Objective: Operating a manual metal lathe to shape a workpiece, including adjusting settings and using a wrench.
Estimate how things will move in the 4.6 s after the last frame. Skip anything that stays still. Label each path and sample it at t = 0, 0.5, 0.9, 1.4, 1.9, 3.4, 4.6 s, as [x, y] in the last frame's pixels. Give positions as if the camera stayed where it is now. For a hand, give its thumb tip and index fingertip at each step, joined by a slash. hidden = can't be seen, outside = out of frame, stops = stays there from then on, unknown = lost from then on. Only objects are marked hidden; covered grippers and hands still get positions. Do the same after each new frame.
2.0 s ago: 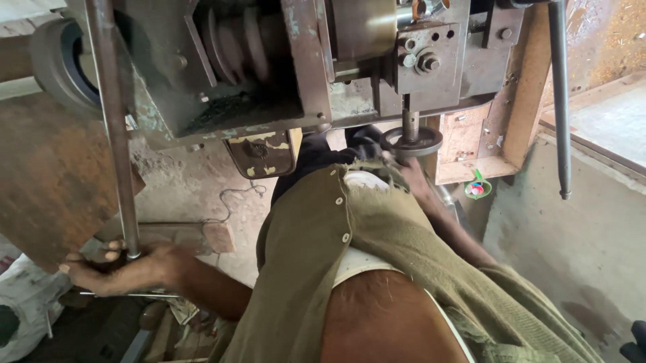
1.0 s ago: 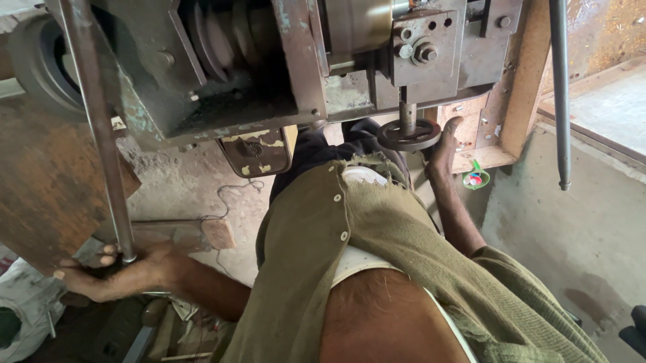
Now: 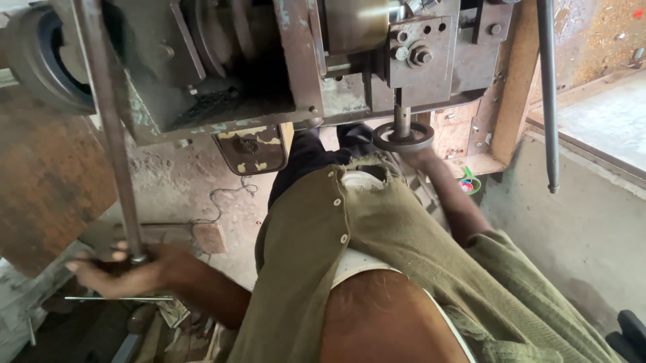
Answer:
left hand: [125, 239]/[79, 271] [107, 240]/[61, 272] [110, 243]/[63, 274] [122, 242]/[61, 273] [116, 245]/[60, 272] [102, 246]/[58, 269] [116, 243]/[65, 273]
right hand: [389, 146]/[381, 137] [410, 149]/[408, 139] [432, 137]/[417, 126] [457, 126]/[419, 134] [457, 123]/[415, 129] [387, 146]/[387, 141] [444, 127]/[414, 137]

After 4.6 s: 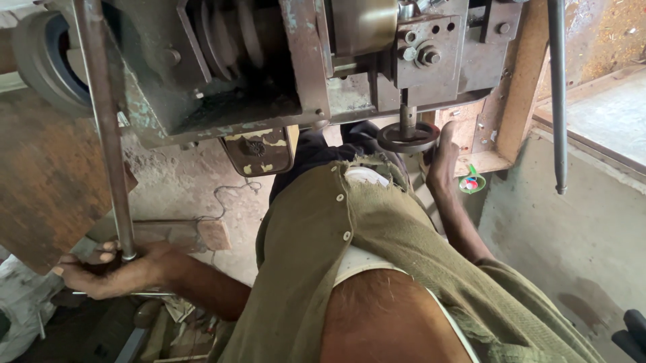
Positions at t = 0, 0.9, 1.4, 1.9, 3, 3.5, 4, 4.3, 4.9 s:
left hand: [120, 241]/[70, 270] [127, 238]/[83, 268] [109, 243]/[65, 269] [122, 242]/[70, 273] [122, 239]/[70, 270] [117, 240]/[79, 266] [111, 242]/[66, 270] stops
right hand: [447, 127]/[417, 138] [398, 142]/[393, 137] [400, 146]/[398, 130] [458, 130]/[422, 136] [411, 140]/[406, 139] [399, 142]/[393, 135] [394, 145]/[398, 137] [442, 137]/[412, 139] [462, 124]/[424, 129]

